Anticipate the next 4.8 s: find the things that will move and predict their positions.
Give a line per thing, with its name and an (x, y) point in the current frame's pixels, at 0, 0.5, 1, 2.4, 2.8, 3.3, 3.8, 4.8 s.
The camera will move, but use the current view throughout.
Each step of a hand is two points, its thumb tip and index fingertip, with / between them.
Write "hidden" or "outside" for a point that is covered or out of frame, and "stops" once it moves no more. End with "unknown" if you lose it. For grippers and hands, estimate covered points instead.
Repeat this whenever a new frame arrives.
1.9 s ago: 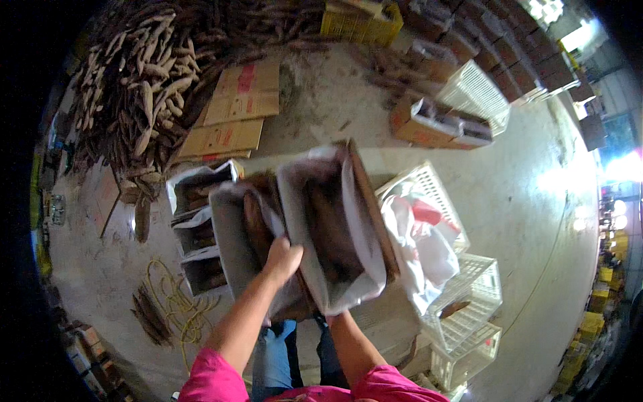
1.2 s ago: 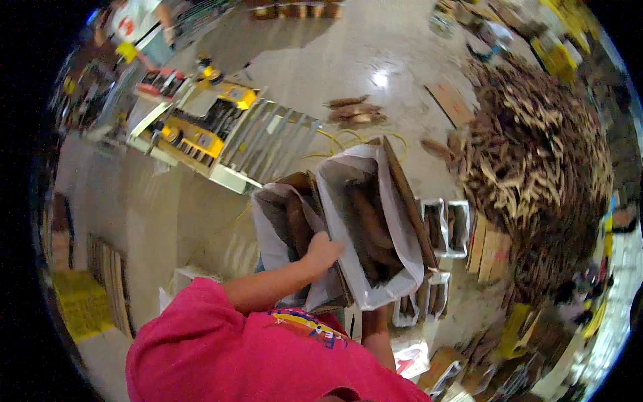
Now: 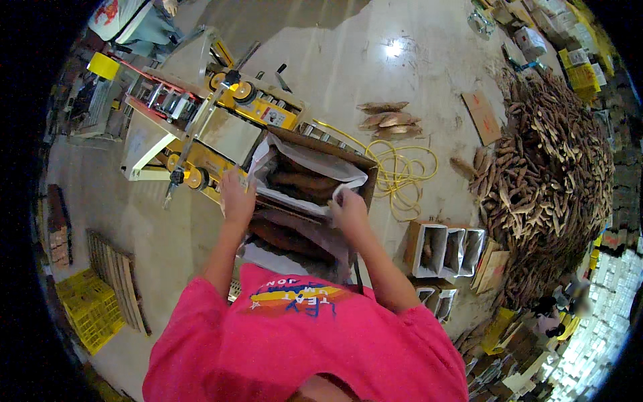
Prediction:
cardboard box of cassava with white liner: (309, 179) (312, 184) (312, 184) (315, 174) (304, 167) (261, 151) (220, 118) hidden
cardboard box of cassava with white liner: (296, 244) (296, 244) (296, 244) (296, 244) (296, 244) (296, 244) (294, 242) (324, 188)
left hand: (249, 179)/(244, 176) (299, 184)/(298, 182) (297, 186)/(280, 163) (263, 137)/(251, 123) (272, 137)/(259, 118) (262, 142)/(257, 125) (242, 232)/(237, 224) (275, 151)/(271, 144)
right hand: (338, 199)/(341, 198) (348, 191)/(358, 182) (324, 207)/(339, 200) (340, 197)/(344, 174) (328, 186)/(331, 166) (335, 154)/(331, 147) (343, 222)/(331, 220) (375, 206)/(366, 207)

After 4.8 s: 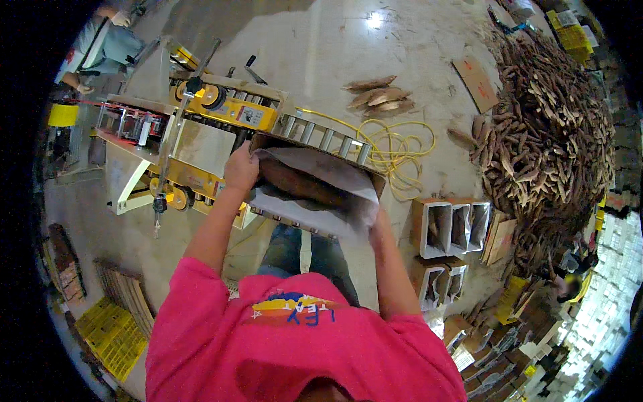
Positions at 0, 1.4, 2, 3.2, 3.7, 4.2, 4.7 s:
cardboard box of cassava with white liner: (313, 189) (313, 172) (317, 173) (308, 181) (303, 181) (309, 179) (308, 176)
large brown cassava root: (299, 185) (312, 199) (295, 183) (309, 179) (309, 179) (309, 179) hidden
left hand: (255, 156)/(250, 149) (294, 236)/(283, 220) (289, 138)/(288, 135) (244, 158)/(235, 152) (246, 182)/(242, 181) (272, 158)/(268, 146) (286, 158)/(275, 149)
right hand: (372, 198)/(363, 200) (320, 195)/(322, 187) (342, 212)/(330, 168) (376, 208)/(392, 195) (343, 215)/(347, 211) (358, 194)/(364, 185) (325, 190)/(337, 181)

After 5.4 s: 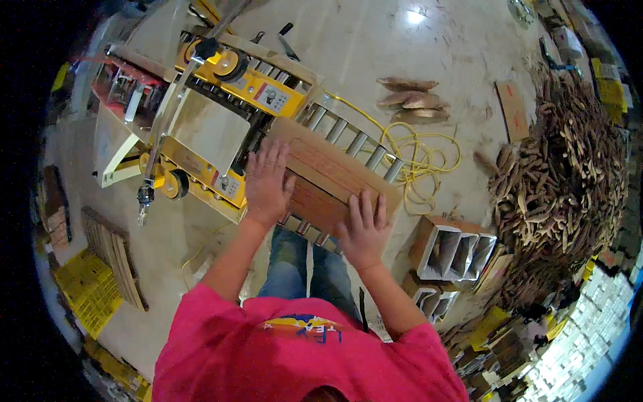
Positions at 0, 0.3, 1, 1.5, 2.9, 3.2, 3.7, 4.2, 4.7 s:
cardboard box of cassava with white liner: (327, 183) (325, 186) (289, 168) (239, 139) hidden hidden hidden hidden hidden
cardboard box of cassava with white liner: (465, 255) (465, 255) (465, 255) (465, 255) (457, 260) (456, 271) (468, 282) (486, 307) (365, 229)
cardboard box of cassava with white liner: (438, 249) (438, 249) (438, 249) (438, 249) (432, 244) (444, 251) (429, 255) (422, 316) (303, 275)
left hand: (288, 173)/(279, 143) (263, 153)/(244, 131) (271, 173)/(253, 144) (249, 160)/(233, 134) (435, 258)/(429, 253) (432, 262)/(430, 260) (415, 288)/(418, 284) (447, 334)/(435, 336) (368, 249)/(370, 253)
right hand: (342, 224)/(354, 196) (345, 227)/(350, 201) (306, 206)/(304, 185) (266, 176)/(268, 153) (404, 283)/(403, 280) (420, 281)/(411, 270) (426, 303)/(423, 291) (464, 311)/(455, 301) (392, 224)/(376, 217)

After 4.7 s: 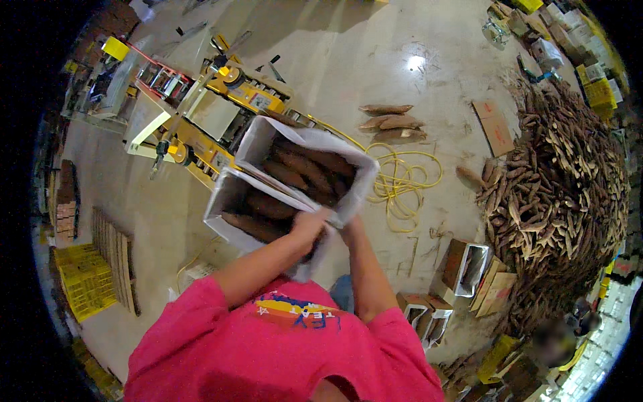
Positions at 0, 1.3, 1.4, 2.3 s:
cardboard box of cassava with white liner: (307, 169) (290, 131) (289, 134) (296, 136)
cardboard box of cassava with white liner: (263, 219) (263, 206) stops
left hand: (322, 207)/(326, 216) (253, 157)/(255, 156) (264, 145)/(265, 145) (284, 167)/(277, 153)
right hand: (354, 203)/(343, 203) (323, 209)/(332, 203) (322, 185)/(326, 186) (330, 191)/(359, 173)

